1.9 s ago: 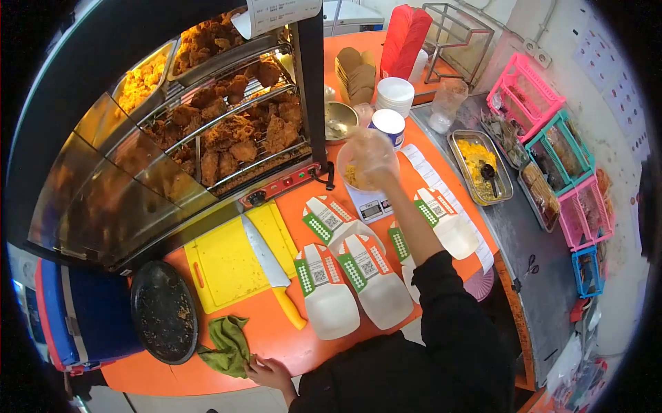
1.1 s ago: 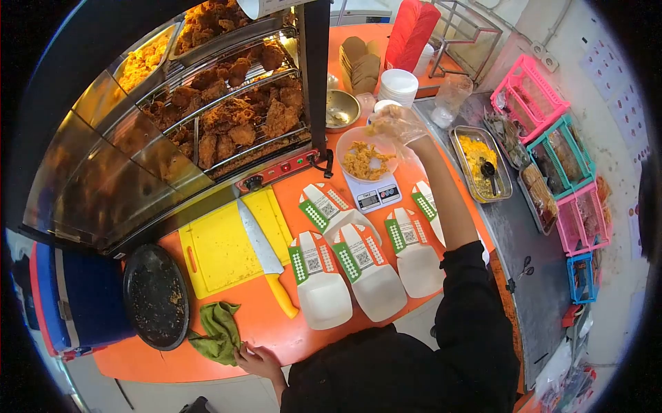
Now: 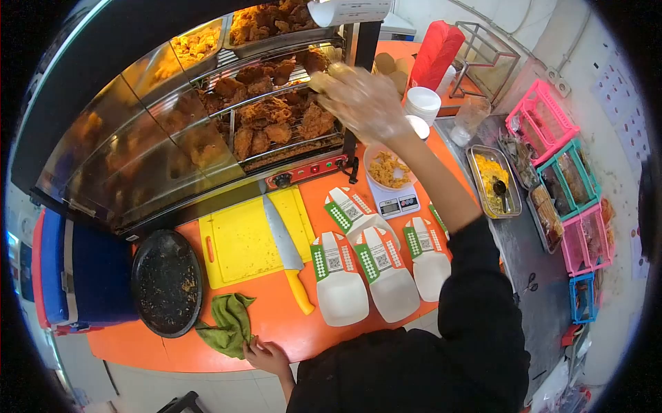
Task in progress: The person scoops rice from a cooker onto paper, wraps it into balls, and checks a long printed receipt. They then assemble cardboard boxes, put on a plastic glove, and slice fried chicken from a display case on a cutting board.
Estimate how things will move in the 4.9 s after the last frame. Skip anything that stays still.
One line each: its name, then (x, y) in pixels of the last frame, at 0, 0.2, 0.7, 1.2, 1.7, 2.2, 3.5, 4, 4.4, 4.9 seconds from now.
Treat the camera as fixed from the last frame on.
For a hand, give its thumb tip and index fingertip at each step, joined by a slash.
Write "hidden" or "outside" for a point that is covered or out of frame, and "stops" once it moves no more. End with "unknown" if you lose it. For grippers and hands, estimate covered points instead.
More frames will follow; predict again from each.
translucent plastic bowl: (390, 167) (391, 165) (388, 163) (488, 208) (490, 236) (497, 229) (387, 166) stops
portion of small crispy fried bits: (388, 169) (389, 169) (386, 169) (482, 213) (481, 239) (471, 248) stops
left hand: (263, 343)/(254, 340) (264, 344)/(255, 340) (266, 343)/(256, 340) (300, 319)/(281, 312) (338, 310)/(326, 297) (341, 312)/(334, 297) (331, 315)/(309, 305) (324, 320)/(308, 312) (326, 314)/(318, 302) (252, 300)/(239, 289)
right hand: (336, 97)/(328, 82) (418, 155)/(420, 153) (397, 180)/(398, 179) (497, 217)/(504, 204) (499, 253)/(513, 233) (507, 247)/(515, 229) (477, 274)/(477, 274) (473, 263)/(475, 253) (473, 265)/(471, 264) (451, 255)/(459, 246)

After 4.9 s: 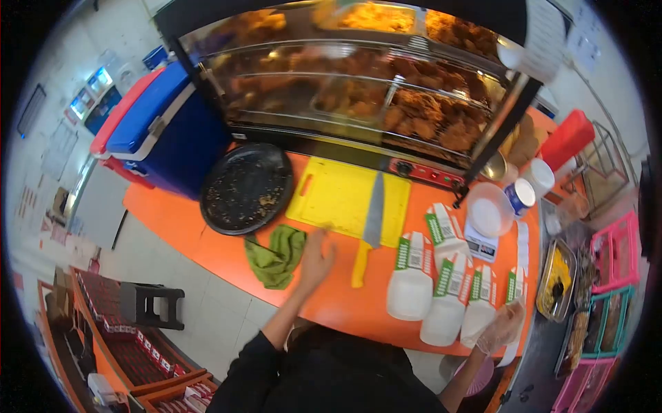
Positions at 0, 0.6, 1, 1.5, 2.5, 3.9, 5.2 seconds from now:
sliding glass display door: (290, 77) (294, 75) (321, 83) (398, 72) (387, 77) stops
green cloth: (275, 256) (275, 256) (275, 256) (275, 256) (180, 229) stops
left hand: (332, 242)/(326, 226) (222, 76)/(213, 82) (245, 77)/(242, 79) (321, 91)/(307, 78) (173, 240)/(168, 233) (200, 247)/(195, 240) (192, 238)/(189, 232)
right hand: (504, 308)/(513, 306) (326, 294)/(331, 279) (332, 294)/(339, 282) (339, 247)/(341, 239) (238, 37)/(260, 19) (246, 91)/(244, 79) (244, 22)/(253, 11)

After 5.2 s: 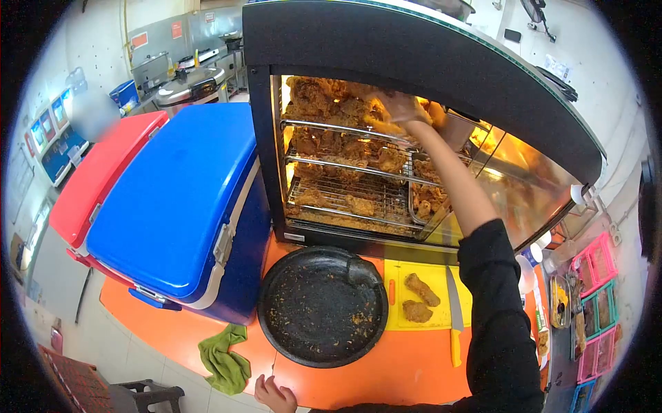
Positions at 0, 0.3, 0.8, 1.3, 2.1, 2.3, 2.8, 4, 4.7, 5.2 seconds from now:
yellow-handled knife: (455, 315) (455, 315) (455, 315) (455, 315) (455, 315) (455, 315) (455, 315) (488, 328) (486, 333) (464, 317)
long fried chicken fillet: (422, 289) (422, 289) (422, 289) (422, 289) (421, 291) (426, 288) (442, 288) stops
golden fried chicken fillet: (385, 112) (386, 111) (470, 239) (451, 287) (457, 287) (457, 287) (465, 278) (467, 284) (460, 290) (456, 294)
golden fried chicken fillet: (383, 125) (374, 128) (457, 256) (453, 298) (456, 302) (456, 302) (456, 302) (465, 306) stops
left hand: (283, 384)/(271, 376) (284, 385)/(272, 377) (286, 387)/(274, 378) (291, 386)/(277, 378) (339, 399)/(328, 388) (344, 394)/(335, 384) (359, 393)/(356, 380) (464, 312)/(462, 300) (460, 305)/(459, 283) (479, 278)/(486, 269)
right hand: (372, 93)/(375, 78) (389, 146)/(385, 115) (468, 277)/(475, 256) (467, 314)/(462, 304) (409, 311)/(411, 287) (408, 310)/(412, 284) (460, 293)/(455, 278) (489, 357)/(499, 340) (482, 360)/(490, 353) (471, 326)/(472, 329)

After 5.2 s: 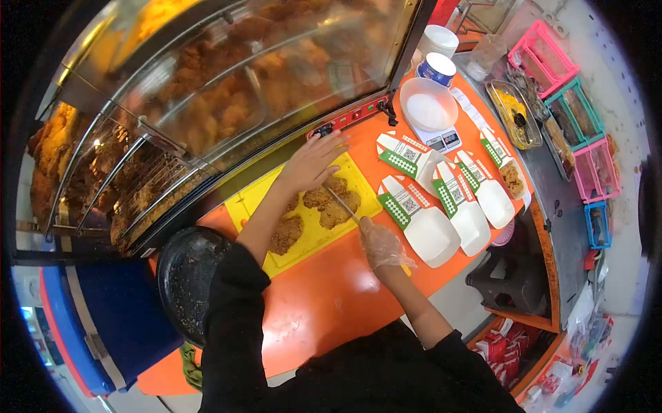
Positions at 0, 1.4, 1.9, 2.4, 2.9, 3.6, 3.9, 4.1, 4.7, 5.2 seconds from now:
yellow-handled knife: (353, 215) (339, 223) (331, 227) (330, 230) (364, 211) (357, 211) (359, 215) (374, 205) (361, 205) (300, 243)
right hand: (362, 231)/(369, 230) (347, 242)/(350, 239) (343, 248)/(345, 241) (339, 247)/(342, 244) (378, 232)/(380, 228) (366, 229)/(372, 227) (374, 231)/(376, 228) (385, 221)/(389, 218) (369, 223)/(376, 222) (312, 262)/(315, 253)

